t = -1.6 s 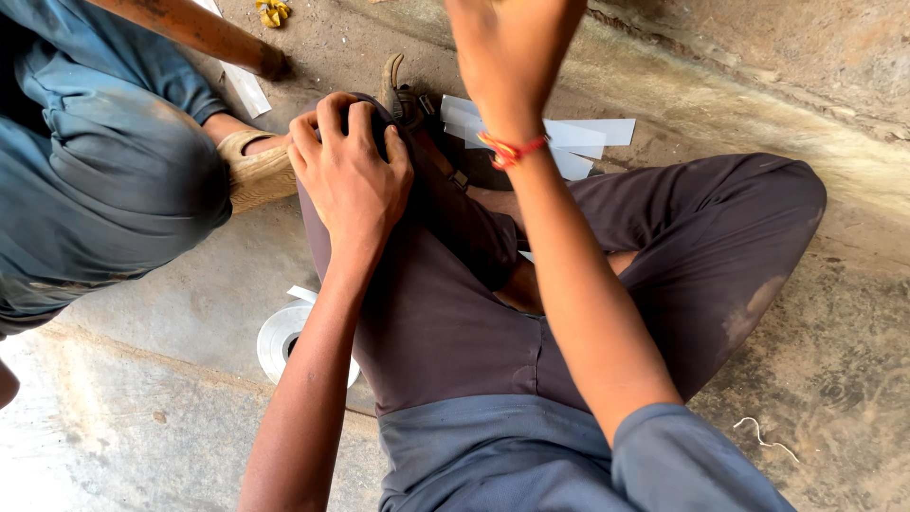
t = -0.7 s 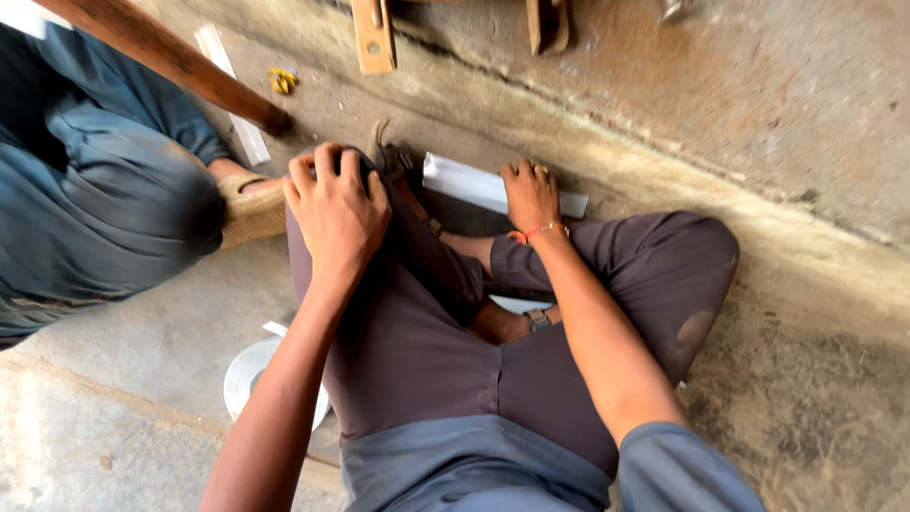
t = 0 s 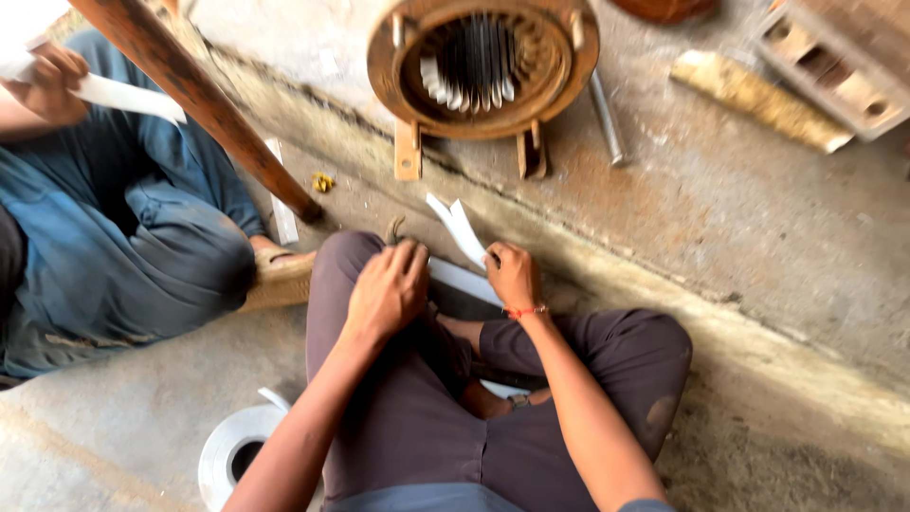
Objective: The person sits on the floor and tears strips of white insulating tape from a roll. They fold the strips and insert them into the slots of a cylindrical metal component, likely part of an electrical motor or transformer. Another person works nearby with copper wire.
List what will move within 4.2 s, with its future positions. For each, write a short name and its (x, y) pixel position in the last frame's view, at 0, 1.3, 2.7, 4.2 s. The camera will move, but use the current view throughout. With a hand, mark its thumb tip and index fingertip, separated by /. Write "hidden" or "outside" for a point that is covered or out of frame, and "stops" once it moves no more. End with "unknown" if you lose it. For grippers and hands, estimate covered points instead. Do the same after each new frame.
white insulating strip: (466, 236) (488, 287) (492, 291) (483, 275)
left hand: (421, 274)/(418, 247) (478, 271)/(469, 252) (475, 270)/(465, 252) (438, 248)/(433, 246)
right hand: (487, 258)/(490, 257) (482, 301)/(494, 274) (493, 288)/(490, 277) (509, 294)/(507, 281)

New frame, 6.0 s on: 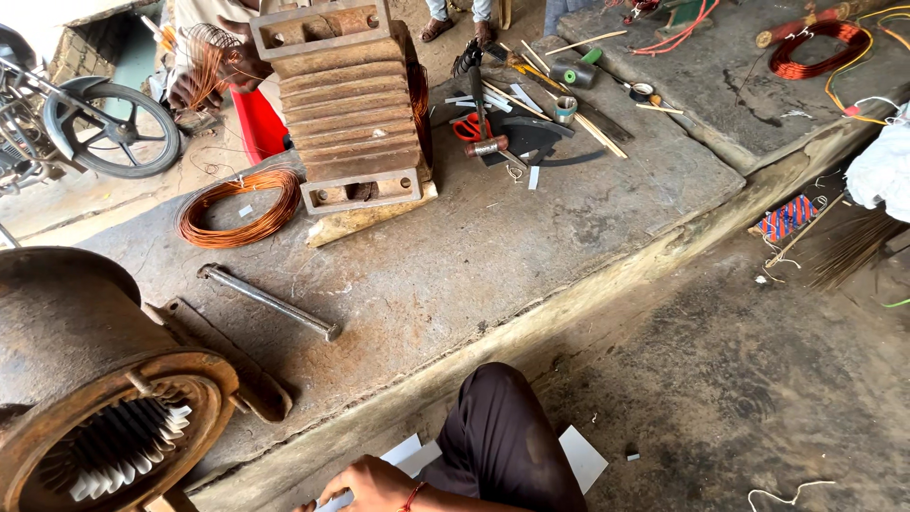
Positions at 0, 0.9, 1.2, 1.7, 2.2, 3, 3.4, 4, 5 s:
white insulating strip: (373, 481) (372, 473) (384, 470) (387, 481) (382, 478) (395, 459) (393, 453) (401, 485) (306, 448)
right hand: (336, 511)/(326, 497) outside/(334, 486) outside/(332, 493) outside/(330, 489) outside/(332, 494) (340, 507)/(339, 487) (330, 496)/(332, 487) (330, 501)/(328, 499) (246, 402)/(236, 392)

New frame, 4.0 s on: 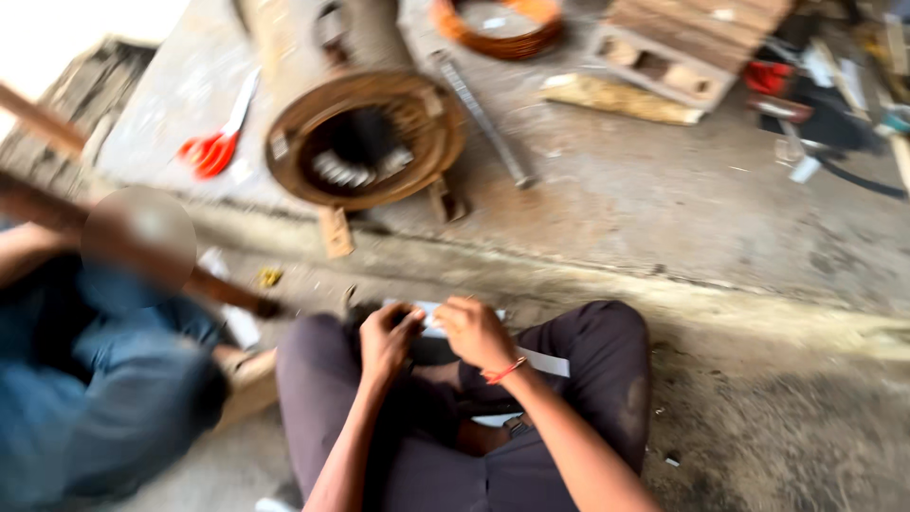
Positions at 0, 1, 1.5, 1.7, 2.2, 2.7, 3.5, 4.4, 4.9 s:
white insulating strip: (498, 346) (464, 269) (461, 236) (464, 229) (446, 217) (433, 214) (423, 203) (416, 184) (416, 168)
left hand: (420, 312)/(420, 317) (429, 249)/(406, 202) (438, 214)/(405, 153) (440, 210)/(414, 160) (430, 238)/(434, 208) (427, 246)/(424, 208) (435, 249)/(447, 224) (445, 258)/(462, 247) (445, 257)/(463, 245)
right hand: (440, 322)/(439, 319) (434, 198)/(429, 184) (415, 167)/(405, 151) (415, 162)/(405, 146) (411, 154)/(405, 148) (400, 190)/(396, 142) (395, 192)/(386, 146) (407, 202)/(414, 172) (412, 191)/(406, 151)

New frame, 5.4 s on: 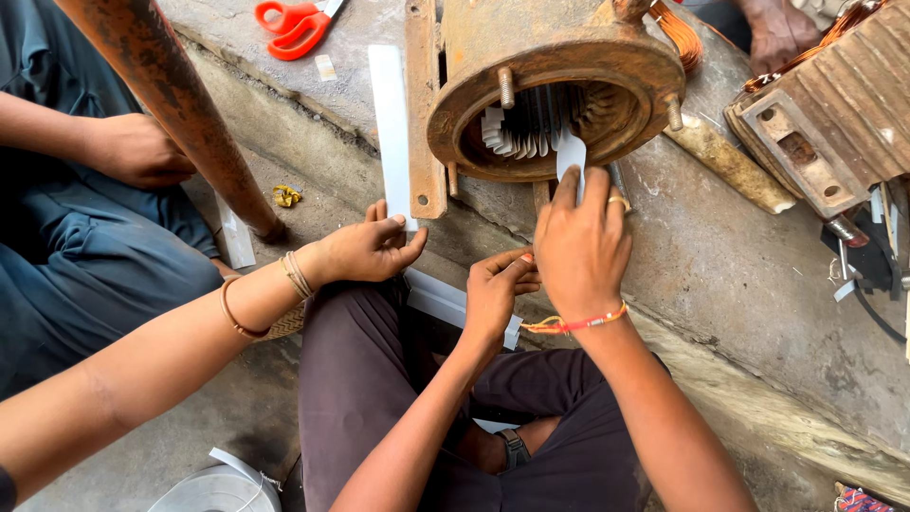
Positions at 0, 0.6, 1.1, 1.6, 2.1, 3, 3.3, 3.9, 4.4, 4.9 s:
white insulating strip: (570, 164) (573, 160) (581, 169) (583, 195) (571, 196) (547, 127) (550, 122) stops
left hand: (527, 256)/(540, 251) (522, 261)/(531, 256) (518, 261)/(526, 257) (519, 265)/(528, 266) (521, 266)/(530, 267) (528, 268)/(536, 270) (533, 266)/(538, 272) (537, 269)/(542, 273) (538, 272)/(542, 276) (538, 277)/(543, 275)
right hand: (550, 205)/(576, 169) (557, 201)/(574, 165) (569, 181)/(577, 163) (572, 234)/(584, 220) (569, 237)/(598, 198) (546, 166)/(557, 161) (548, 147)/(554, 151) (556, 146)/(555, 154) (559, 162)/(559, 164) (551, 176)/(565, 164)

